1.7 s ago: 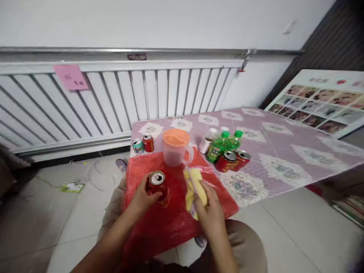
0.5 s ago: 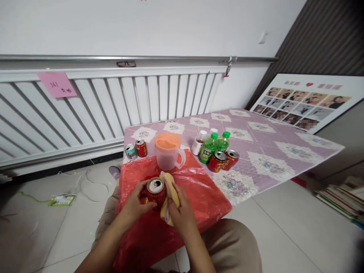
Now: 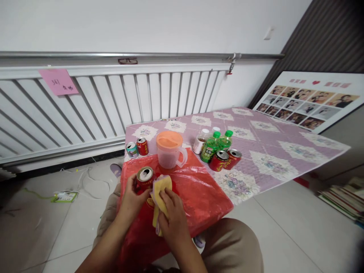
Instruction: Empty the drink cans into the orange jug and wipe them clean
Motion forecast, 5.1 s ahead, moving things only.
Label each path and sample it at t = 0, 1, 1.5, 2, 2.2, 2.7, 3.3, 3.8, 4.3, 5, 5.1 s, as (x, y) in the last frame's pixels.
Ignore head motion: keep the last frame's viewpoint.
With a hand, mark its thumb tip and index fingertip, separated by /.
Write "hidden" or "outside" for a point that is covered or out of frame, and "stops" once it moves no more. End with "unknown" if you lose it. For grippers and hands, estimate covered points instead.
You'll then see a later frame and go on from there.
red drink can with gold rim: (144, 181) (159, 190) (173, 198) (227, 178) (239, 177) (242, 175) (245, 172) stops
yellow sponge cloth: (162, 199) (197, 199) stops
left hand: (151, 187)/(141, 174) (161, 199)/(154, 180) (173, 209)/(168, 182) (174, 200)/(170, 187) (176, 199)/(172, 189) (179, 196)/(175, 188) (182, 198)/(177, 189) (175, 197)/(173, 187) (145, 169)/(143, 161) (148, 144)/(141, 135) (147, 144)/(141, 135)
right hand: (164, 212)/(158, 192) (174, 204)/(176, 182) (177, 212)/(177, 184) (224, 182)/(232, 174) (233, 179)/(242, 174) unknown

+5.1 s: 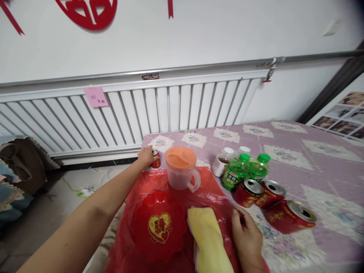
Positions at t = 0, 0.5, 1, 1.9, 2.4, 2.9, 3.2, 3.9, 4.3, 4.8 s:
red drink can with silver rim: (156, 159) (154, 159) (149, 191) (153, 219) (147, 217) (135, 198) (149, 205) (154, 207) stops
left hand: (158, 157)/(153, 148) (155, 159)/(151, 145) (145, 193)/(145, 166) (131, 236)/(141, 186) (142, 234)/(140, 204) (137, 208)/(133, 188) (148, 215)/(148, 191) (151, 217)/(151, 193) stops
right hand: (233, 211)/(233, 206) (234, 211)/(234, 204) (236, 213)/(243, 205) (145, 247)/(156, 212) (146, 232)/(158, 211) (165, 239)/(178, 219) (168, 247)/(178, 225) (194, 201)/(203, 192) (193, 172)/(192, 176) (191, 167)/(191, 174)

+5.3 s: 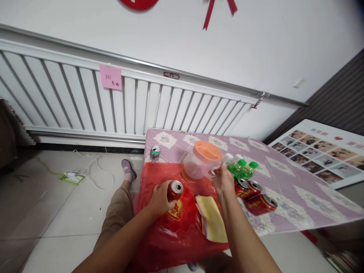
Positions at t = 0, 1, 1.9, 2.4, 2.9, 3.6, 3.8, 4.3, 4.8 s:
plastic jug with orange lid: (202, 160) (209, 188) (206, 187) (205, 187) stops
right hand: (224, 161)/(220, 169) (223, 175)/(229, 182) (212, 176)/(218, 182) (209, 176)/(214, 181) (205, 176)/(216, 182) (203, 176)/(211, 180) stops

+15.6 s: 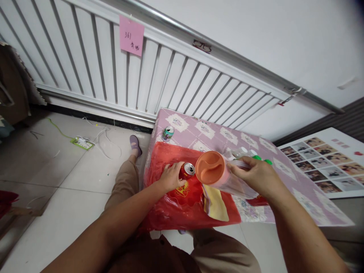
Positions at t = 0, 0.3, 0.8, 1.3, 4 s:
plastic jug with orange lid: (222, 174) (223, 174) (223, 174) (222, 174) (238, 166)
right hand: (228, 165)/(237, 169) (228, 165)/(236, 169) (228, 165)/(236, 170) (227, 165)/(237, 170) (268, 160)/(264, 171)

